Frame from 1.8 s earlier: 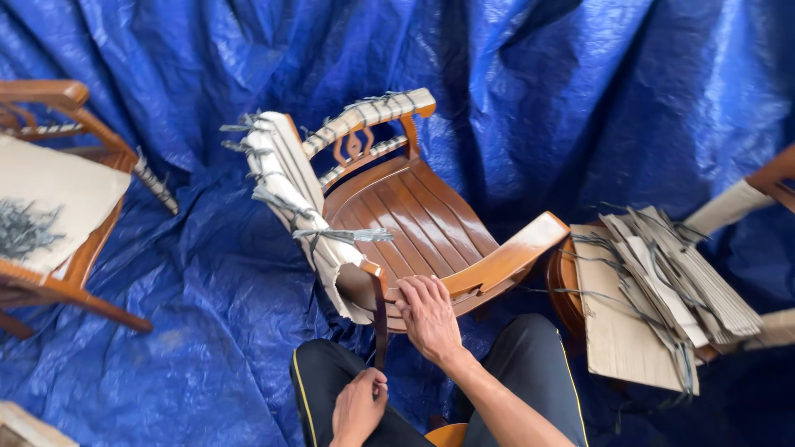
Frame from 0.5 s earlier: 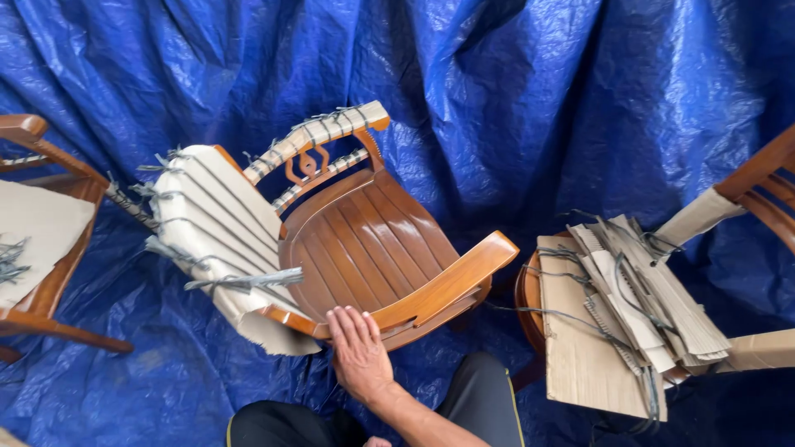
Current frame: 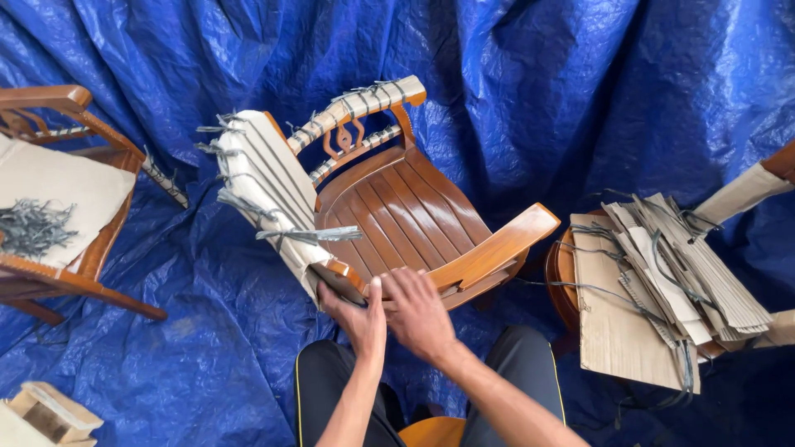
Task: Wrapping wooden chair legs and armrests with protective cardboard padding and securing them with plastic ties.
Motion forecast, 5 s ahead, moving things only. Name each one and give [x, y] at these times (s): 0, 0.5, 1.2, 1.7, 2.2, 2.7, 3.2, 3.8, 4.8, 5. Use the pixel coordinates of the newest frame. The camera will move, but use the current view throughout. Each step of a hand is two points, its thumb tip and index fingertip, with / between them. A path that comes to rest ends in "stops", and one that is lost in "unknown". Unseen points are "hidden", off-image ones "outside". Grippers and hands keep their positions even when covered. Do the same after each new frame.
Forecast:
wooden armchair with cardboard-wrapped back: [385, 223] [383, 233] [386, 233] [368, 231] [391, 213] stops
dark knife blade: [339, 284] [323, 284] [304, 294] hidden hidden hidden hidden hidden hidden hidden
left hand: [376, 283]/[322, 281] [358, 285]/[303, 277] [352, 287]/[300, 279] [364, 308]/[325, 303] [462, 245]/[444, 223] [464, 249]/[452, 223] [461, 249]/[451, 222] [459, 247]/[450, 223] stops
right hand: [390, 309]/[391, 269] [441, 303]/[459, 260] [433, 307]/[456, 268] [420, 307]/[446, 264] [558, 257]/[571, 249] [700, 289]/[713, 289] [704, 291]/[725, 287] [685, 307]/[694, 310] [738, 311]/[735, 317] [750, 314]/[743, 319]

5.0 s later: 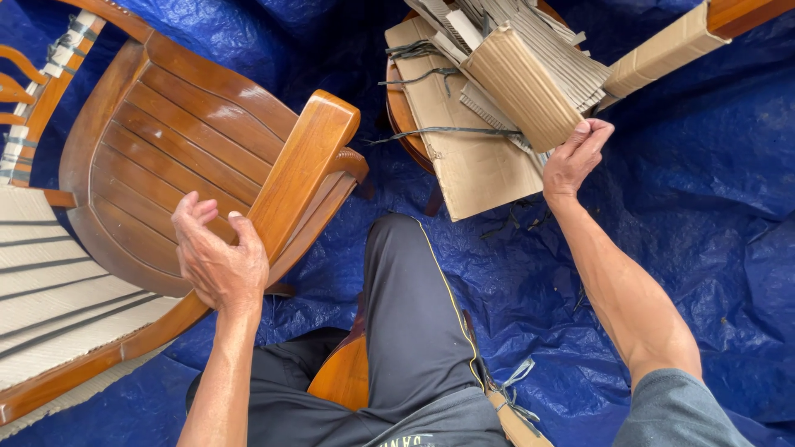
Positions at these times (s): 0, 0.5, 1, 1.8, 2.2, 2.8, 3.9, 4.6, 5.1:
small corrugated cardboard piece: [524, 89] [399, 132] [220, 268] [222, 278] [224, 277] [224, 281] [220, 276] [220, 273] [230, 270]
left hand: [233, 217]/[194, 194] [194, 223]/[198, 198] [236, 298]/[178, 263] [235, 297]/[193, 269] [235, 292]/[200, 278] [241, 291]/[202, 277] [231, 288]/[200, 276] [230, 287]/[199, 277] [231, 282]/[207, 272]
right hand: [587, 120]/[583, 126] [468, 85]/[464, 94] [245, 186]/[258, 183] [252, 289]/[238, 249] [251, 287]/[227, 259] [243, 293]/[224, 260] [469, 59]/[467, 71] unknown

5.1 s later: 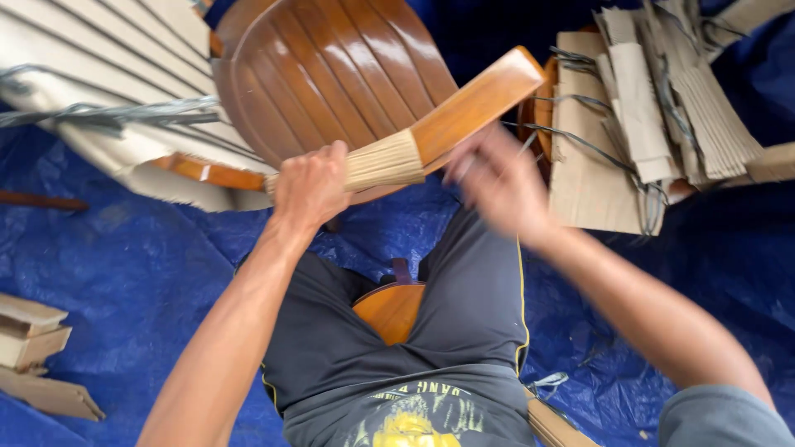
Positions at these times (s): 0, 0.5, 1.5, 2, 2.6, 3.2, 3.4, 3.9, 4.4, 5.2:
gray plastic tie: hidden [370, 201] [365, 255] [364, 219] [341, 243] [343, 232] [349, 220] [344, 224] [355, 191] [353, 157]
left hand: [346, 182]/[335, 162] [361, 188]/[343, 159] [365, 193]/[351, 151] [363, 191]/[348, 157] [363, 191]/[348, 160] [355, 148]/[342, 149] [347, 137]/[335, 139] [353, 140]/[352, 143] [313, 101]/[324, 108] [339, 122]/[334, 130]
right hand: [457, 162]/[455, 165] [363, 211]/[361, 193] [383, 222]/[381, 219] [370, 213]/[361, 213] [378, 181]/[363, 180] [372, 187]/[364, 181] [359, 182]/[361, 179] [351, 181]/[357, 181] [365, 209]/[358, 215] [345, 138]/[363, 129]

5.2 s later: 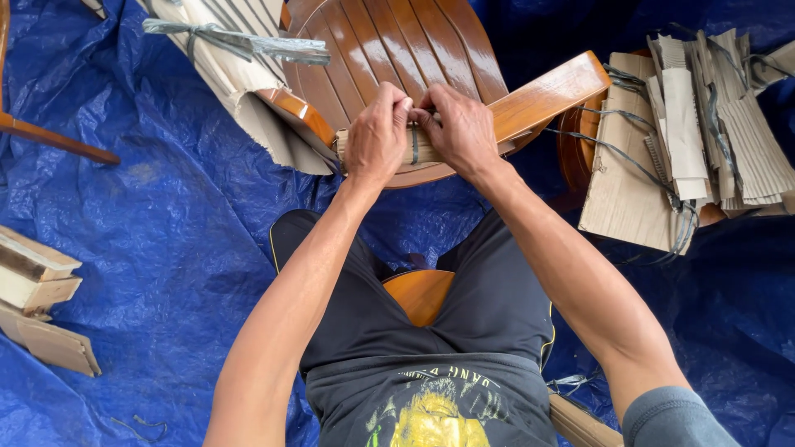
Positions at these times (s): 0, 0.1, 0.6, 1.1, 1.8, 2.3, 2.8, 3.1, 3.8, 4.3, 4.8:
gray plastic tie: [414, 134] [413, 136] [420, 123] [427, 134] [417, 133] [412, 126] [405, 119] [404, 122] [421, 137] stops
left hand: [407, 98]/[399, 105] [403, 88]/[396, 95] [432, 147]/[412, 112] [430, 179]/[400, 140] [437, 157]/[415, 129] [419, 125]/[411, 125] [412, 122]/[406, 119] [412, 127]/[408, 123] [408, 135]/[425, 109] [407, 115]/[413, 118] [407, 126]/[419, 122]
right hand: [411, 114]/[428, 108] [408, 116]/[422, 112] [413, 110]/[424, 111] [427, 68]/[424, 82] [404, 57]/[407, 63] [448, 104]/[457, 109] [417, 124]/[425, 125] [412, 120]/[414, 119] [415, 131]/[409, 134] [413, 134]/[423, 126] [416, 134]/[429, 130]

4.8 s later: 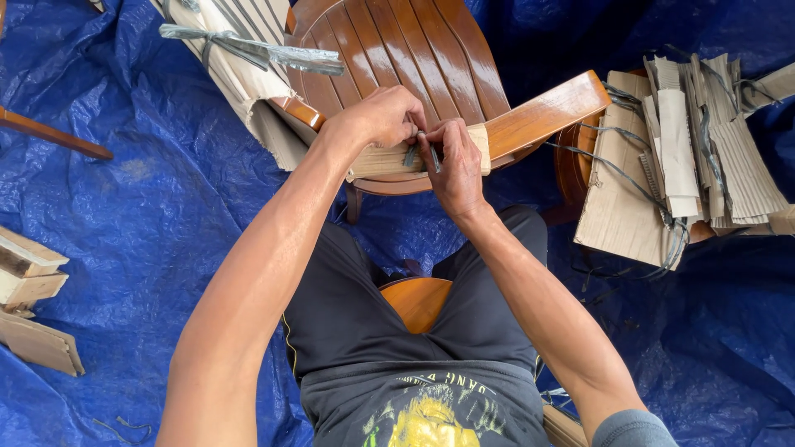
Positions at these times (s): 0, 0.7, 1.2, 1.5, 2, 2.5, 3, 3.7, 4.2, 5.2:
left hand: [410, 131]/[422, 128] [412, 130]/[421, 123] [415, 123]/[413, 119] [414, 109]/[414, 106] [420, 96]/[419, 100] [406, 180]/[418, 150] [401, 182]/[426, 155] [424, 153]/[419, 167] [411, 156]/[418, 169] [421, 137]/[420, 133]
right hand: [420, 139]/[434, 136] [424, 136]/[436, 132] [425, 134]/[436, 132] [423, 134]/[434, 131] [446, 132]/[445, 132] [417, 129]/[427, 130] [416, 122]/[425, 128] [417, 104]/[425, 111] [441, 155]/[437, 142] [422, 157]/[424, 149]

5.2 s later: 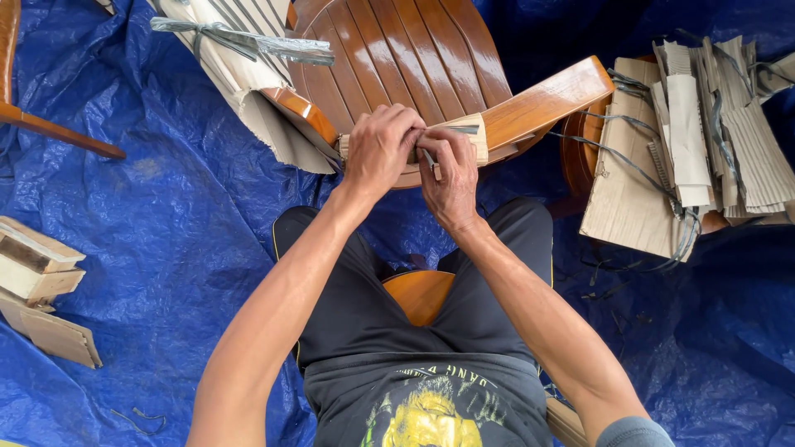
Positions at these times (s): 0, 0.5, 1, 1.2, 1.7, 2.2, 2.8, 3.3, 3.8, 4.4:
left hand: [419, 131]/[417, 128] [417, 138]/[419, 130] [419, 142]/[416, 135] [417, 141]/[417, 133] [416, 149]/[414, 138] [418, 147]/[416, 140] [417, 147]/[412, 141] [409, 143]/[407, 135] [408, 148]/[412, 133] [403, 128]/[400, 128]
right hand: [420, 152]/[421, 143] [433, 130]/[439, 134] [430, 131]/[435, 134] [423, 138]/[429, 137] [426, 141]/[429, 142] [431, 140]/[426, 138] [428, 140]/[430, 139] [435, 141]/[440, 142] [446, 137]/[457, 139] [437, 156]/[449, 158]

